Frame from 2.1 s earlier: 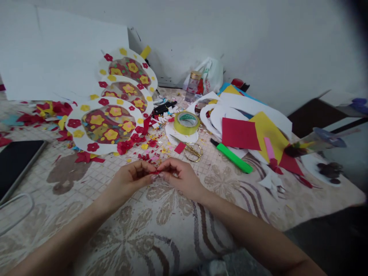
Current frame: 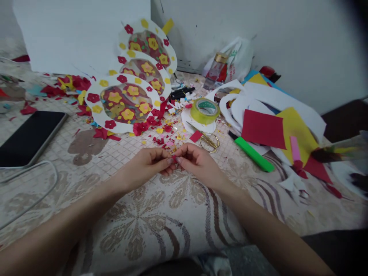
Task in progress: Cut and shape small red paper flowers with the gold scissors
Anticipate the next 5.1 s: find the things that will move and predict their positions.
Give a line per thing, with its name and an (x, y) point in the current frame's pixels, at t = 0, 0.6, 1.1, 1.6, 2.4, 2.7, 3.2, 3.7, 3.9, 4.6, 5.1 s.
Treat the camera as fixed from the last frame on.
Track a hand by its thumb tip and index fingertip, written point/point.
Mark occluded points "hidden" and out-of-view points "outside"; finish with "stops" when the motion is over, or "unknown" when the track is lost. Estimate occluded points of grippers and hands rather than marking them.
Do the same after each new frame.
left hand: (176, 161)/(175, 167) (176, 163)/(175, 167) (175, 163)/(178, 163) (175, 162)/(177, 165) (171, 161)/(173, 164) (172, 155)/(172, 163) (174, 158)/(173, 164) (174, 158)/(173, 166) (174, 157)/(172, 166) (174, 161)/(172, 164) (173, 161)/(172, 164)

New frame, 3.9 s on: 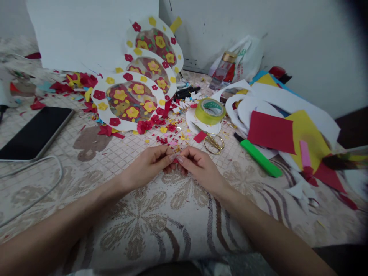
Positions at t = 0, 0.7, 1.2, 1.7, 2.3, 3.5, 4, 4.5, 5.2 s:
left hand: (177, 157)/(175, 166) (177, 161)/(175, 164) (177, 161)/(175, 164) (177, 162)/(176, 165) (175, 163)/(175, 165) (178, 163)/(176, 168) stops
right hand: (179, 158)/(180, 164) (183, 160)/(180, 154) (182, 162)/(178, 162) (181, 160)/(181, 160) (179, 158)/(182, 163) (180, 159)/(179, 162) stops

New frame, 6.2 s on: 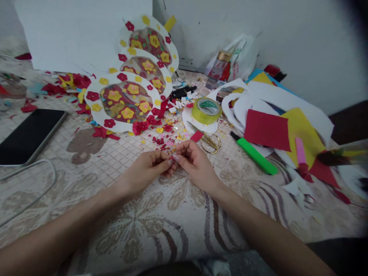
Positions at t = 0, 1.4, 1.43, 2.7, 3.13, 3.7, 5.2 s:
right hand: (177, 157)/(177, 152) (177, 159)/(174, 160) (177, 160)/(174, 160) (174, 158)/(176, 160) (176, 157)/(178, 159) (176, 157)/(176, 158) (176, 153)/(175, 154)

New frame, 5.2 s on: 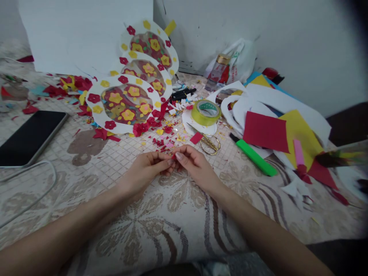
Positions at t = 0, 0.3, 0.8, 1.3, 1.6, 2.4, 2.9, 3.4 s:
right hand: (176, 155)/(175, 156) (175, 158)/(177, 162) (177, 157)/(180, 161) (177, 158)/(179, 162) (177, 158)/(180, 165) (208, 143)/(210, 142) (198, 141)/(197, 143) (175, 159)/(176, 163)

